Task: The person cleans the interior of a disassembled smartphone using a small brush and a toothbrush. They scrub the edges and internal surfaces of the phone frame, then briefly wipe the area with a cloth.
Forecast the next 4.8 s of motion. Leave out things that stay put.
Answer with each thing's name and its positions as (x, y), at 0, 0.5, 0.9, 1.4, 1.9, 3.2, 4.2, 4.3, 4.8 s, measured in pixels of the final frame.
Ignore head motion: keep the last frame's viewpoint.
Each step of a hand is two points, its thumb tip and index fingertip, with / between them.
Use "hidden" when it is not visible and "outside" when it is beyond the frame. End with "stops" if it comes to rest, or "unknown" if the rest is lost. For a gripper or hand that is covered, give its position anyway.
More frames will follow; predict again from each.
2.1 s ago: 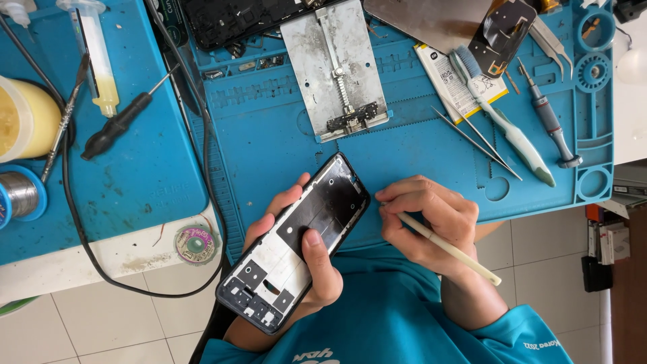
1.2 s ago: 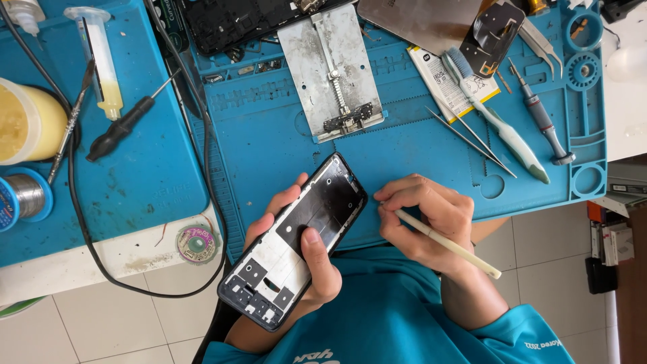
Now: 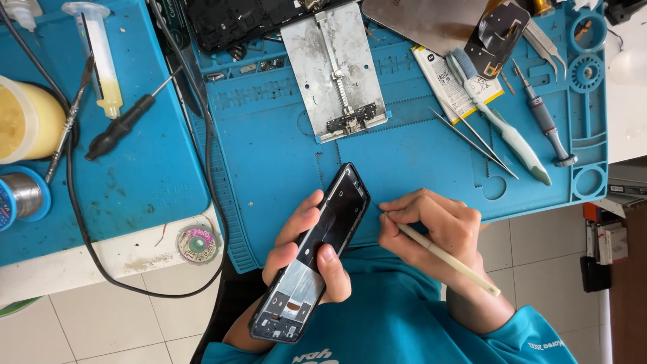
black and silver phone frame: (310, 253) (312, 255) (313, 256) (314, 254) (318, 254) (332, 258) stops
cream-handled craft knife: (441, 254) (438, 252) (440, 252) (443, 247) (430, 261) (417, 264) (430, 256) (430, 256) (417, 260)
left hand: (325, 246)/(294, 245) (326, 249)/(296, 252) (326, 250)/(297, 253) (328, 248)/(299, 250) (347, 240)/(302, 243) (361, 242)/(320, 254) (361, 242)/(321, 255) (362, 241)/(321, 255) (362, 238)/(316, 246)

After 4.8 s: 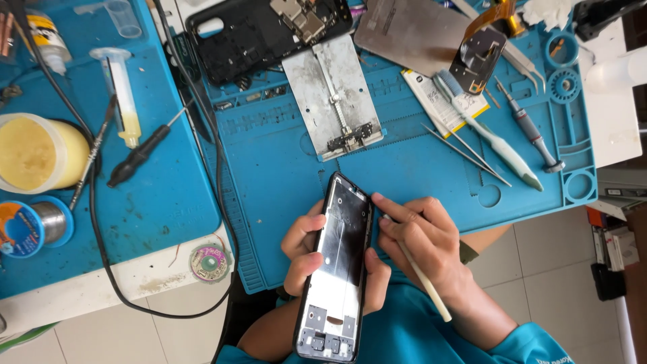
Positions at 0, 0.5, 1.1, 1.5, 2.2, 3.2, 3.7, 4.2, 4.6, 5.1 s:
black and silver phone frame: (336, 268) (337, 269) (318, 251) (311, 235) (320, 239) (305, 242) (312, 244) (328, 242) (333, 237) (327, 229)
cream-handled craft knife: (419, 269) (417, 276) (483, 242) (483, 224) (484, 226) (472, 224) (449, 223) (452, 223) (442, 225) (437, 212)
left hand: (364, 250)/(322, 257) (369, 249)/(322, 249) (357, 247)/(312, 205) (343, 232)/(310, 187) (346, 232)/(317, 190) (351, 242)/(275, 206) (360, 251)/(266, 207) (373, 251)/(308, 223) (377, 252)/(315, 223) (375, 243)/(312, 208)
right hand: (381, 229)/(391, 229) (381, 230)/(393, 232) (421, 193)/(433, 204) (417, 191)/(433, 190) (424, 198)/(430, 196) (402, 198)/(418, 199) (418, 183)/(407, 168) (398, 185)/(398, 182) (390, 186)/(388, 182) (390, 181)/(384, 176)

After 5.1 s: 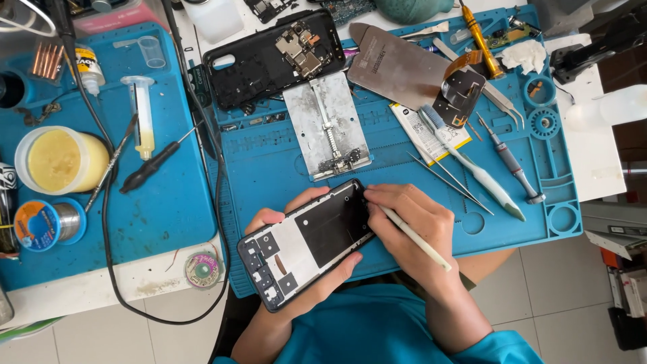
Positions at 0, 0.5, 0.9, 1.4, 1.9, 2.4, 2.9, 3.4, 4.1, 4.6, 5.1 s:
black and silver phone frame: (307, 243) (306, 243) (303, 242) (298, 241) (284, 221) stops
cream-handled craft knife: (411, 234) (423, 230) (422, 230) (540, 140) (475, 138) stops
white and green toothbrush: (472, 165) (472, 165) (472, 165) (472, 165) (466, 171) (427, 218) (423, 227) (421, 255) (422, 251) (417, 256) (419, 229)
left hand: (351, 259)/(295, 222) (349, 257)/(293, 219) (346, 256)/(290, 219) (328, 250)/(288, 205) (285, 220)/(272, 178) (286, 216)/(280, 174) (291, 217)/(281, 179) (290, 219)/(279, 180) stops
right hand: (373, 203)/(367, 198) (380, 203)/(374, 203) (380, 204)/(374, 203) (510, 177)/(519, 149) (468, 182)/(471, 168) (456, 229)/(425, 212) (459, 227)/(425, 221) (456, 263)/(420, 245) (462, 252)/(422, 244) (454, 253)/(417, 244) (463, 237)/(423, 221)

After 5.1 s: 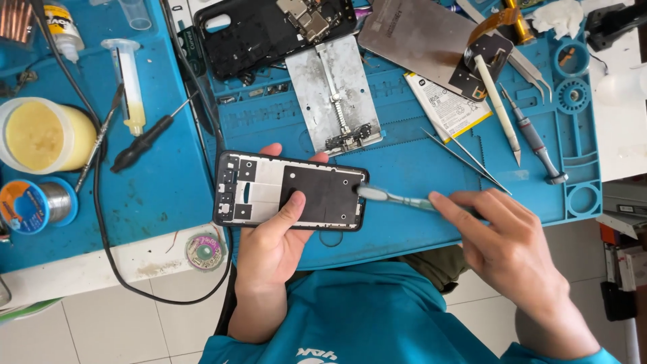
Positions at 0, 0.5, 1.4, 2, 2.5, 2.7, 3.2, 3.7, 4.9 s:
black and silver phone frame: (290, 192) (306, 208) (305, 202) (304, 202) (304, 203) (310, 204) (312, 210) (305, 211) (320, 216)
cream-handled craft knife: (499, 107) (499, 107) (499, 107) (499, 107) (499, 107) (499, 107) (498, 103) (564, 209) (446, 219)
white and green toothbrush: (432, 205) (365, 178) (376, 192) (374, 192) (529, 167) (506, 138) (485, 144) stops
left hand: (298, 194)/(280, 150) (309, 203)/(307, 154) (313, 202)/(307, 159) (314, 203)/(307, 160) (321, 209)/(313, 163) (321, 210)/(321, 166) (320, 210)/(326, 168) (320, 209)/(323, 167) (326, 198)/(331, 160)
right hand: (479, 214)/(437, 196) (418, 181)/(377, 169) (417, 203)/(387, 183) (423, 210)/(383, 187) (535, 179)/(538, 162) (513, 151)/(516, 134) (519, 128)/(523, 101) (500, 184)/(507, 178) (403, 215)/(407, 217)

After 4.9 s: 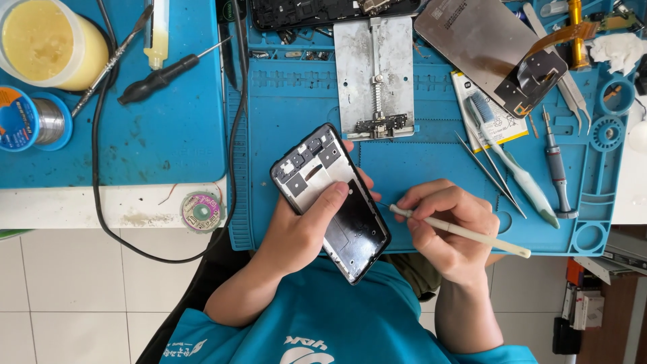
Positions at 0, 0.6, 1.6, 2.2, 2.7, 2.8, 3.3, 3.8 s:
cream-handled craft knife: (460, 232) (461, 239) (459, 245) (465, 247) (458, 238) (461, 241) stops
left hand: (342, 184)/(354, 146) (345, 183)/(354, 147) (345, 185)/(355, 150) (346, 186)/(353, 149) (352, 193)/(353, 151) stops

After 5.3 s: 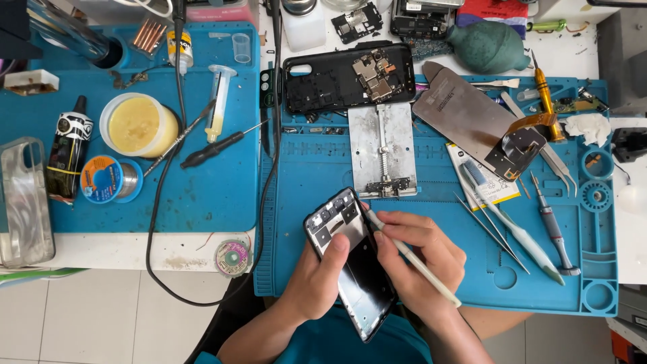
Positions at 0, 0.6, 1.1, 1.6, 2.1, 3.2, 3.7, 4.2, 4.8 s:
black and silver phone frame: (350, 263) (327, 278) (316, 274) (320, 272) (320, 278) stops
cream-handled craft knife: (412, 259) (437, 258) (424, 252) (423, 256) (421, 261) (422, 265) (421, 264) (423, 262) (429, 264)
left hand: (343, 235)/(367, 200) (330, 253)/(363, 202) (314, 239)/(355, 202) (338, 246)/(357, 202) (344, 244)/(357, 205) (343, 235)/(356, 209) (339, 239)/(352, 210) (333, 237)/(350, 208) (336, 241)/(354, 210)
right hand: (380, 232)/(387, 233) (396, 245)/(393, 241) (385, 239)/(390, 231) (383, 239)/(387, 238) (381, 245)/(385, 243) (379, 251)/(382, 249) (379, 255)/(380, 253) (383, 245)/(385, 242) (388, 251)/(391, 249)

